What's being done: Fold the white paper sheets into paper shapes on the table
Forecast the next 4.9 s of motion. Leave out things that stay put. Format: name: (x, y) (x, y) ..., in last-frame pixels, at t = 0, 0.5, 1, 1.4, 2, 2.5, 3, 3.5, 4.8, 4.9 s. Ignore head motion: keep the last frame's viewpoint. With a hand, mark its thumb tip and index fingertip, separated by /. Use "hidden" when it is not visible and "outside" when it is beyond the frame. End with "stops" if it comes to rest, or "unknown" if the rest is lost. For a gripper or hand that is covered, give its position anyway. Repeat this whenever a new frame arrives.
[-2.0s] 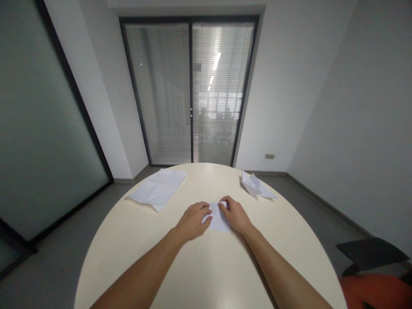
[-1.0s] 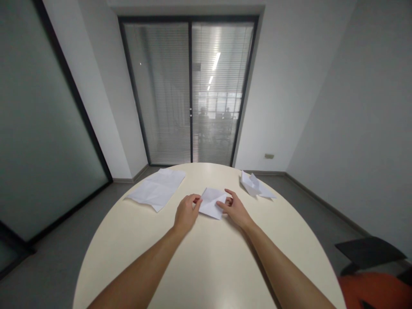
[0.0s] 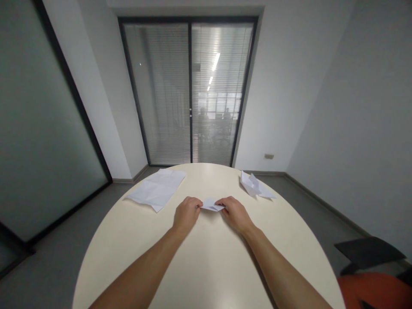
left hand: (197, 208)/(203, 207) (201, 213)/(206, 211) (203, 213)/(207, 211) (203, 208)/(207, 208) (201, 208)/(204, 202) (202, 209)/(207, 204) (205, 210)/(209, 208) (205, 212)/(211, 210) (208, 215)/(212, 212) (208, 215)/(212, 212)
right hand: (226, 210)/(215, 205) (228, 214)/(215, 210) (225, 212)/(214, 208) (221, 206)/(219, 206) (222, 204)/(219, 200) (222, 207)/(215, 197) (211, 215)/(205, 206) (211, 217)/(208, 205) (217, 213)/(214, 202) (217, 213)/(214, 202)

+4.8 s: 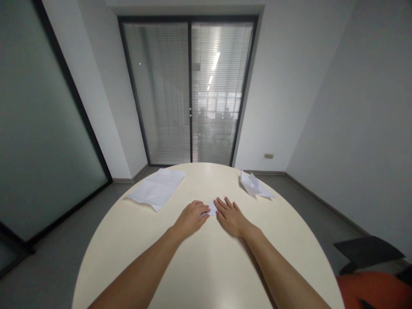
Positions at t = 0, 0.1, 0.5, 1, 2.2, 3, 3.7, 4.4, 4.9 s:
left hand: (208, 215)/(212, 211) (208, 215)/(212, 211) (208, 215)/(212, 211) (208, 215)/(212, 211) (208, 214)/(212, 211) (208, 214)/(211, 210) (205, 210)/(209, 210) (202, 207)/(205, 197) (202, 208)/(204, 202)

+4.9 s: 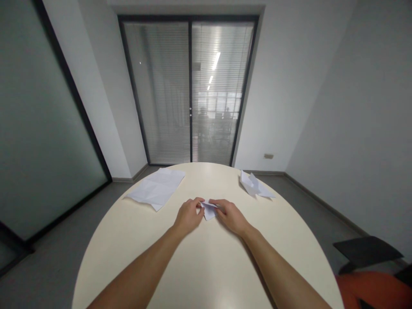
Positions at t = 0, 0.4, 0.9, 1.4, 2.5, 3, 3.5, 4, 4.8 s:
left hand: (202, 208)/(204, 202) (202, 207)/(204, 204) (207, 216)/(212, 210) (208, 218)/(214, 212) (207, 214)/(211, 198) (205, 205)/(208, 206) (207, 205)/(208, 204) (205, 202)/(209, 204) (200, 199)/(204, 198)
right hand: (216, 209)/(208, 202) (211, 216)/(204, 211) (211, 219)/(205, 206) (213, 217)/(207, 204) (214, 211)/(209, 194) (213, 204)/(209, 204) (211, 205)/(210, 204) (214, 203)/(209, 197) (223, 194)/(219, 193)

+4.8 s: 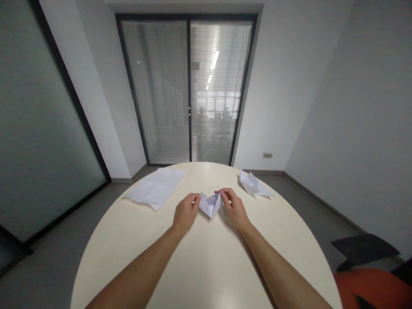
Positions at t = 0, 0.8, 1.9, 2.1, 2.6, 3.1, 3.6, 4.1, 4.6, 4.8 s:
folded white paper: (210, 205) (208, 195) (207, 200) (207, 202) (207, 204) (213, 209) (215, 217) (213, 218) (209, 211) (206, 208)
left hand: (199, 198)/(203, 198) (188, 191)/(188, 191) (200, 200)/(198, 194) (202, 202)/(200, 194) (201, 206)/(205, 204) (208, 221)/(212, 221) (212, 224)/(214, 225) (211, 226)/(212, 210) (211, 218)/(204, 209) (207, 213)/(201, 209)
right hand: (222, 193)/(218, 193) (229, 192)/(228, 187) (213, 203)/(211, 198) (214, 202)/(212, 201) (217, 202)/(215, 203) (221, 208)/(213, 207) (222, 211)/(212, 212) (217, 210)/(209, 206) (214, 209)/(211, 207) (211, 214)/(211, 209)

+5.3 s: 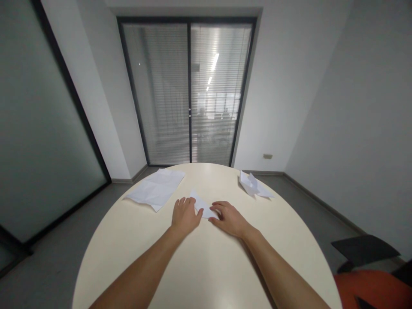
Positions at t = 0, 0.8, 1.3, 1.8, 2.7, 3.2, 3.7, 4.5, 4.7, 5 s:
folded white paper: (203, 206) (204, 203) (211, 197) (222, 191) (238, 185) stops
flat white paper sheet: (156, 189) (156, 189) (156, 189) (156, 189) (156, 189) (156, 189) (157, 190) (206, 212) (205, 216) (205, 219)
left hand: (201, 208)/(196, 204) (202, 211)/(197, 198) (203, 211)/(198, 199) (202, 211)/(197, 200) (202, 210)/(197, 200) (202, 210)/(198, 200) (189, 206)/(180, 196) (226, 230)/(224, 237) (212, 221)/(208, 218) (204, 224)/(202, 210)
right hand: (211, 219)/(210, 209) (215, 210)/(216, 209) (221, 203)/(223, 205) (238, 197)/(233, 196) (243, 194)/(242, 190) (232, 198)/(231, 194) (222, 207)/(220, 203) (212, 212)/(210, 204) (211, 213)/(207, 210) (210, 215)/(207, 210)

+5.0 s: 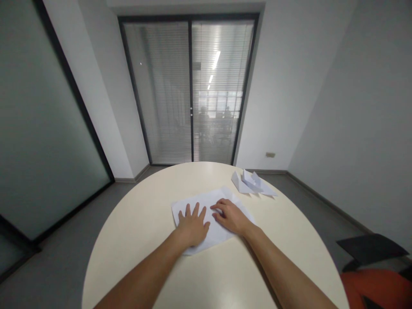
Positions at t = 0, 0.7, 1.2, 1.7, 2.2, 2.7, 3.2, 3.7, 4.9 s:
flat white paper sheet: (210, 217) (210, 216) (210, 217) (209, 219) (203, 215) (209, 219) (204, 208) (207, 208) (208, 210)
left hand: (208, 222)/(205, 208) (209, 215)/(204, 201) (210, 215)/(206, 202) (200, 213)/(199, 199) (201, 210)/(194, 200) (206, 217)/(204, 204) (199, 207)/(195, 197) (205, 213)/(199, 199) (200, 208)/(200, 195)
right hand: (214, 214)/(210, 208) (212, 215)/(217, 199) (212, 211)/(213, 201) (215, 212)/(216, 200) (209, 216)/(209, 203) (218, 210)/(224, 197) (209, 226)/(210, 204) (215, 216)/(218, 200) (222, 203)/(220, 205)

